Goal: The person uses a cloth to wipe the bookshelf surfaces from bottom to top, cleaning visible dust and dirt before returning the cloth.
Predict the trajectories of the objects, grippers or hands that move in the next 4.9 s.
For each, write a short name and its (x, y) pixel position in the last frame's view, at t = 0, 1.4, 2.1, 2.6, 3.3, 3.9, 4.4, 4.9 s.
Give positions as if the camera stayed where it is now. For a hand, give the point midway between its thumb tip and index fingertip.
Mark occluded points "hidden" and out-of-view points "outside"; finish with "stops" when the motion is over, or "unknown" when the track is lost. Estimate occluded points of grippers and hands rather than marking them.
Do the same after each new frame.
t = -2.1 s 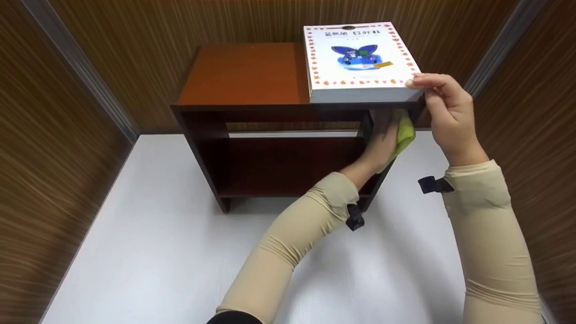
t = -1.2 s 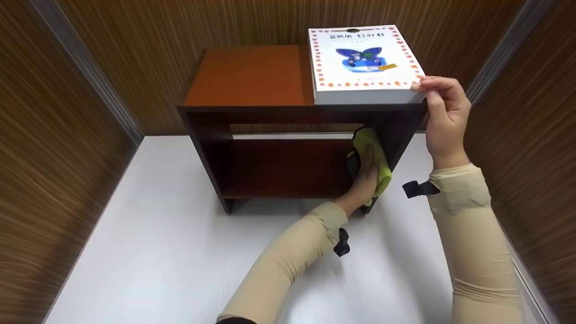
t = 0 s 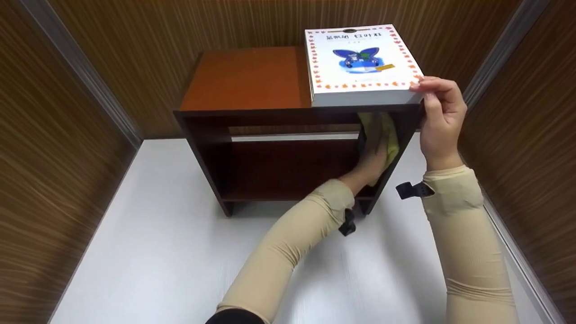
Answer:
yellow-green cleaning cloth: (383, 140) (368, 158) (398, 130) (381, 141) (373, 151) (403, 132) (375, 148) (366, 157)
left hand: (386, 117) (376, 150) (398, 107) (382, 111) (379, 138) (407, 106) (380, 126) (374, 151)

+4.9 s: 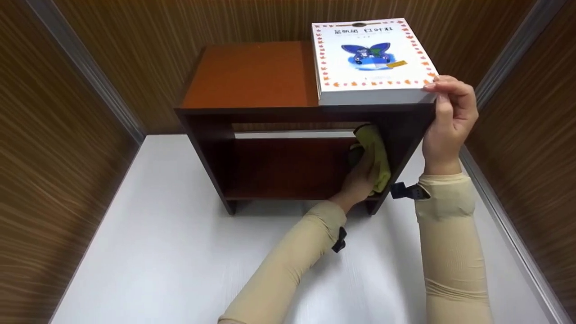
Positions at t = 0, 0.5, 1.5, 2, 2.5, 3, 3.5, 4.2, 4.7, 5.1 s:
yellow-green cleaning cloth: (373, 157) (374, 156) (376, 152) (375, 151) (373, 149) (377, 161) (387, 148) (404, 127) (379, 139) (373, 148)

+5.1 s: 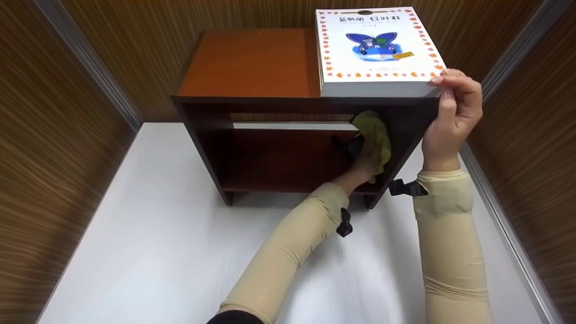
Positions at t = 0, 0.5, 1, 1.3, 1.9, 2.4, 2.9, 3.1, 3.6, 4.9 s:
yellow-green cleaning cloth: (373, 142) (376, 157) (377, 161) (380, 161) (417, 128) (413, 126) (375, 154) (375, 155) (376, 162) (386, 132)
left hand: (383, 132) (386, 150) (386, 157) (392, 152) (421, 106) (415, 108) (385, 143) (385, 145) (387, 155) (396, 109)

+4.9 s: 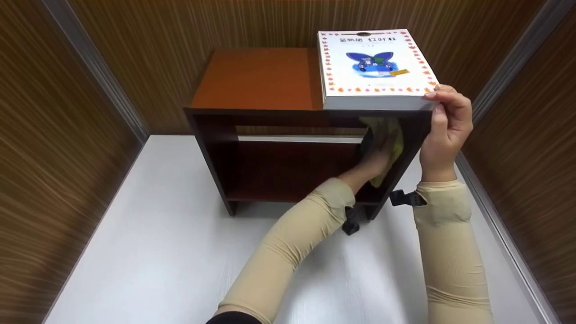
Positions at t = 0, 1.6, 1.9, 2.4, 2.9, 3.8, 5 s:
yellow-green cleaning cloth: (385, 144) (312, 163) (311, 178) (296, 178) (295, 179) (284, 171) (216, 158)
left hand: (395, 122) (321, 171) (316, 175) (289, 132) (255, 71) (256, 71) (260, 75)

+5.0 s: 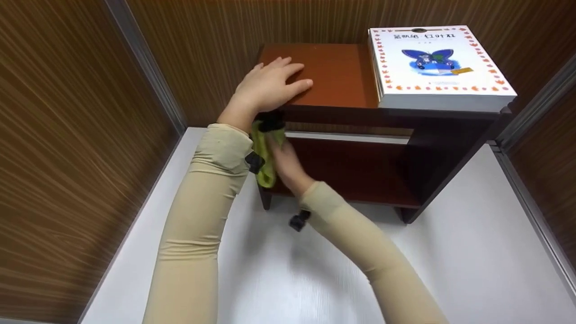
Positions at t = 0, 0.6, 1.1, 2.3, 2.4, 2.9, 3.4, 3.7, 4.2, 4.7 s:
yellow-green cleaning cloth: (266, 153) (266, 160) (261, 167) (259, 138) (260, 137) (268, 159) (266, 157) (251, 138) (264, 137) (270, 165)
left hand: (311, 72) (317, 76) (317, 75) (284, 83) (285, 83) unknown
right hand: (274, 131) (274, 136) (261, 154) (260, 117) (261, 111) (268, 144) (263, 147) (259, 109) (267, 113) (269, 151)

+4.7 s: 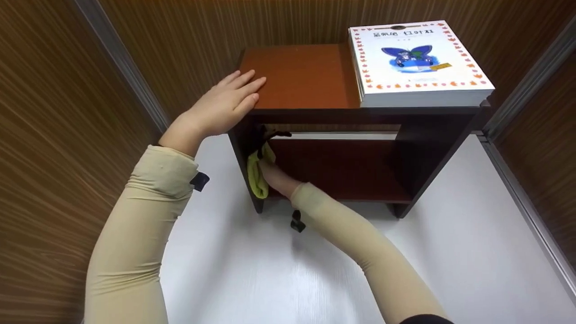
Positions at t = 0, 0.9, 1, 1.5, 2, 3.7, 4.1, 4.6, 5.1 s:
yellow-green cleaning cloth: (258, 169) (244, 142) (248, 144) (259, 172) (259, 174) (258, 175) (240, 143) (239, 143) (257, 148)
right hand: (258, 155) (248, 113) (252, 118) (264, 160) (261, 166) (256, 173) (248, 123) (248, 112) (262, 121)

